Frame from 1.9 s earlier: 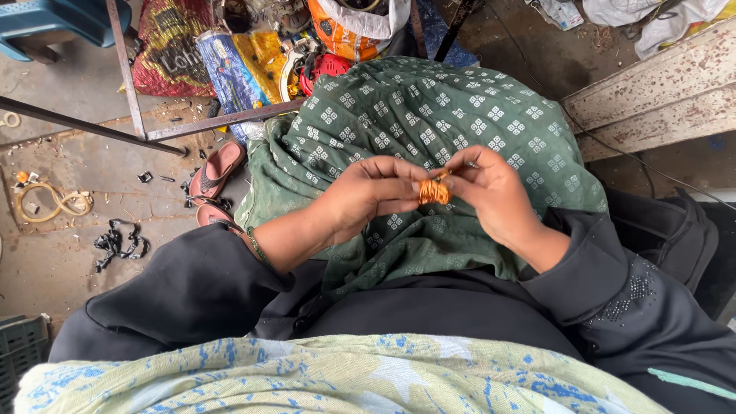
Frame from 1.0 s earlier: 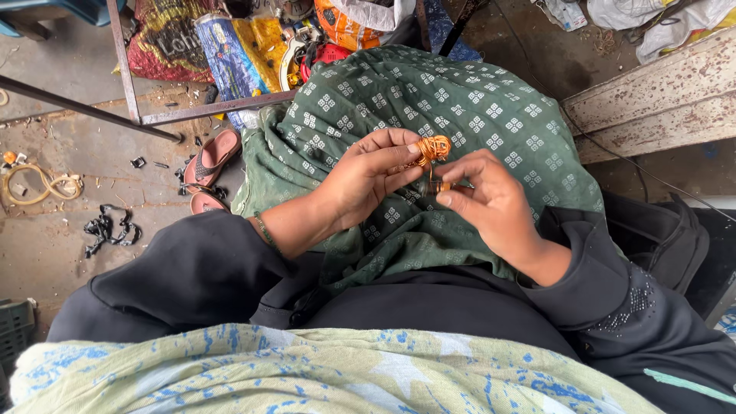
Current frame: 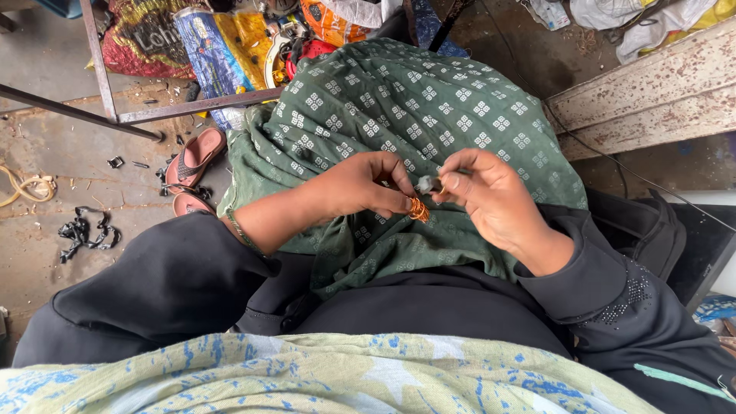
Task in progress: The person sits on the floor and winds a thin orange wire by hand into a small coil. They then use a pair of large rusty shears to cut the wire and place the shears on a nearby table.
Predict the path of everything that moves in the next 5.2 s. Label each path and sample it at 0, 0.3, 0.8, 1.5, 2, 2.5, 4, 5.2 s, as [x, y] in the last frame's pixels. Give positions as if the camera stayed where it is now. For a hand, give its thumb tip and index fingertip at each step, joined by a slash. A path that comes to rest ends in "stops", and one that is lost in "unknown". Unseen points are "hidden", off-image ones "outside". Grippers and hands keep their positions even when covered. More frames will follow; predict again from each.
orange copper wire coil: [417, 209] [419, 175] [431, 156] [431, 188] [406, 121] [424, 144] [419, 197] [418, 170]
small dark cylindrical core: [428, 184] [414, 200] [428, 192] [459, 159] [431, 202] [435, 186] [440, 171] [431, 150]
left hand: [408, 202]/[405, 192] [412, 178]/[406, 167] [413, 159]/[408, 153] [421, 191]/[425, 179] [391, 123]/[391, 119] [404, 138]/[413, 133] [433, 213]/[418, 213] [409, 168]/[423, 153]
right hand: [454, 179]/[449, 171] [433, 207]/[429, 193] [437, 205]/[439, 178] [476, 169]/[472, 150] [451, 210]/[440, 187] [451, 193]/[445, 173] [439, 189]/[427, 149] [430, 212]/[434, 148]

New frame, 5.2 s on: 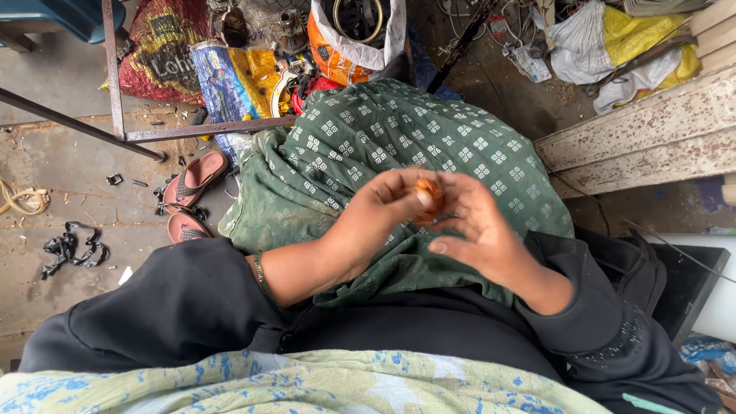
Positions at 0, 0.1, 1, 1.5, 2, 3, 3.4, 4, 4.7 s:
orange copper wire coil: [428, 198] [439, 213] [504, 223] [511, 232] hidden hidden hidden hidden hidden
small dark cylindrical core: [442, 180] [441, 178] [446, 209] [457, 216] [456, 227] [454, 222] [456, 222] [452, 214] [456, 225]
left hand: [421, 195]/[433, 182] [432, 210]/[446, 193] [437, 199]/[458, 202] [441, 206]/[464, 205] [447, 222]/[455, 220] [448, 231]/[451, 221] [448, 234]/[451, 224] [445, 227]/[452, 210] [450, 240]/[449, 228]
right hand: [439, 239]/[445, 178] [430, 239]/[439, 173] [479, 233]/[475, 189] [474, 231]/[486, 204] [479, 219]/[483, 213] [474, 216]/[483, 214] [468, 224]/[481, 220] [473, 221]/[480, 209] [468, 222]/[482, 217]

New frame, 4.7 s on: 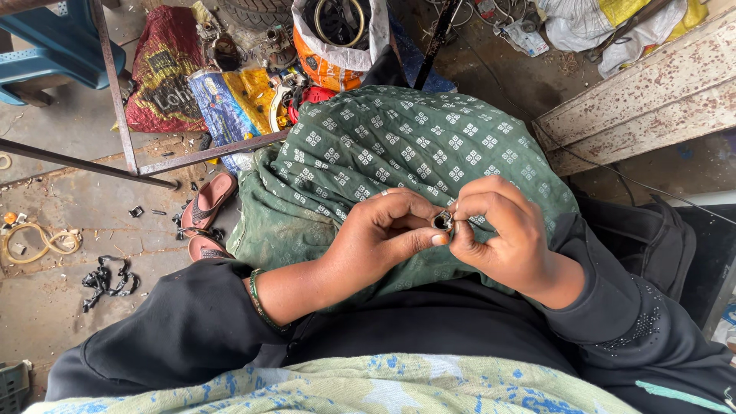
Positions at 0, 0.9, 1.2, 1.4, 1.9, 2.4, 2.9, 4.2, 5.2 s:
small dark cylindrical core: [442, 222] [429, 208] [432, 211] [430, 214] [436, 205] [437, 207] [434, 207] [434, 224] [425, 198]
left hand: [436, 238]/[435, 226] [431, 221]/[420, 198] [435, 227]/[420, 203] [436, 232]/[421, 207] [434, 223]/[439, 194] [426, 213]/[449, 195] [428, 220]/[430, 208] [435, 243]/[431, 234] [431, 217]/[428, 197]
right hand: [452, 218]/[462, 212] [449, 225]/[454, 206] [440, 224]/[451, 203] [448, 214]/[450, 202] [461, 207]/[460, 206] [482, 193]/[475, 194] [469, 203]/[465, 202] [578, 163]/[596, 149] [472, 177]/[457, 175]

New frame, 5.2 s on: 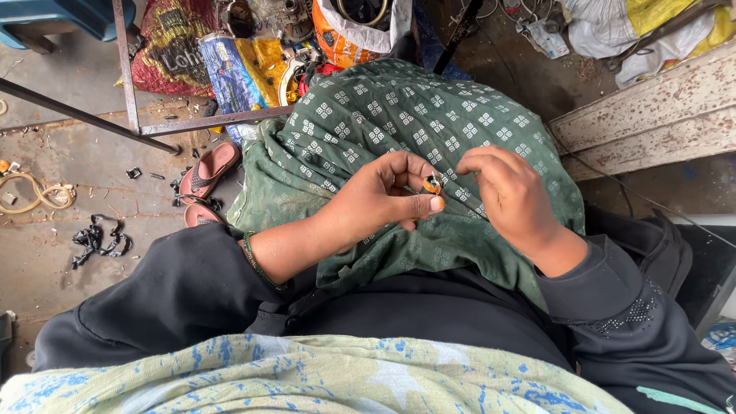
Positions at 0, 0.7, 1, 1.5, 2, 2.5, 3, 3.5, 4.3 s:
orange copper wire coil: hidden [423, 226] [485, 205] [522, 189] [515, 193] [506, 198] [500, 200] [469, 209] [434, 213]
small dark cylindrical core: [432, 184] [419, 173] [408, 161] [421, 173] [419, 174] [409, 242] hidden hidden hidden
left hand: [436, 203]/[435, 184] [431, 185]/[418, 168] [420, 179]/[406, 156] [417, 190]/[425, 160] [415, 178]/[434, 163] [407, 247]/[410, 240] [313, 70]/[305, 77] [411, 162]/[424, 137] [422, 168]/[433, 149]
right hand: [481, 169]/[466, 165] [434, 219]/[428, 196] [490, 178]/[474, 180] [534, 163]/[521, 162] [522, 164]/[509, 163] [509, 171]/[497, 171] [502, 173]/[489, 172] [469, 183]/[458, 184] [442, 194]/[428, 195]

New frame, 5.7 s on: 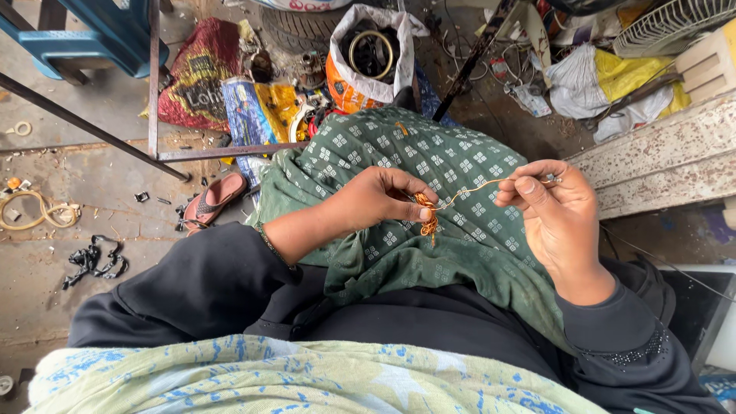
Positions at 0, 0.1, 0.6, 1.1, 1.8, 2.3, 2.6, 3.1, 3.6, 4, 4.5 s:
orange copper wire coil: [428, 216] [430, 220] [421, 163] [454, 210] [436, 201] [403, 166] [406, 182] [381, 149] [356, 125] [352, 129] [326, 95]
large rusty shears: hidden hidden hidden hidden hidden outside outside outside outside outside [499, 15]
left hand: [426, 215]/[435, 202] [427, 220]/[438, 206] [412, 172]/[400, 167] [437, 218]/[433, 205] [433, 218]/[424, 190] [410, 179]/[418, 175] [414, 195]/[421, 186] [393, 159]/[402, 155] [368, 131]/[375, 124] [360, 123]/[365, 123] [330, 101]/[336, 89]
right hand: [526, 181]/[523, 173] [527, 180]/[525, 172] [427, 239]/[431, 230] [464, 200]/[464, 193] [446, 220]/[450, 206] [475, 99]/[479, 85] outside outside outside [500, 9]/[490, 22] [531, 58]/[487, 93]

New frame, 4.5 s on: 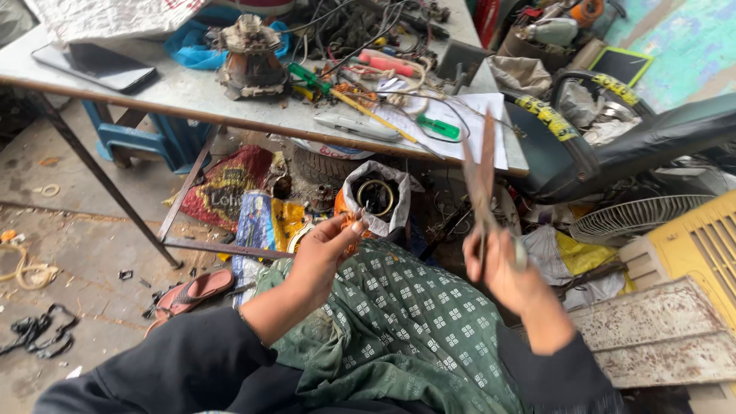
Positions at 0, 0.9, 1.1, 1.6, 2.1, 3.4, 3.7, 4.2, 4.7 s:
orange copper wire coil: [354, 223] [367, 241] [369, 251] [382, 277] [383, 282] [385, 292] [389, 296] [372, 267] [379, 285]
large rusty shears: [482, 205] [403, 298] [405, 298] [403, 289] [404, 289] [407, 301] [405, 305] [395, 308] [405, 301]
left hand: [357, 228]/[362, 221] [376, 254]/[376, 232] [380, 263]/[380, 241] [395, 292]/[398, 262] [397, 298]/[399, 275] [401, 308]/[401, 286] [402, 311]/[401, 289] [388, 277]/[389, 270] [394, 293]/[386, 286]
right hand: [503, 234]/[472, 249] [428, 356]/[409, 335] [430, 354]/[410, 334] [422, 348]/[406, 326] [422, 351]/[407, 335] [416, 355]/[416, 352] [431, 360]/[407, 348] [426, 361]/[397, 346] [429, 357]/[404, 336]

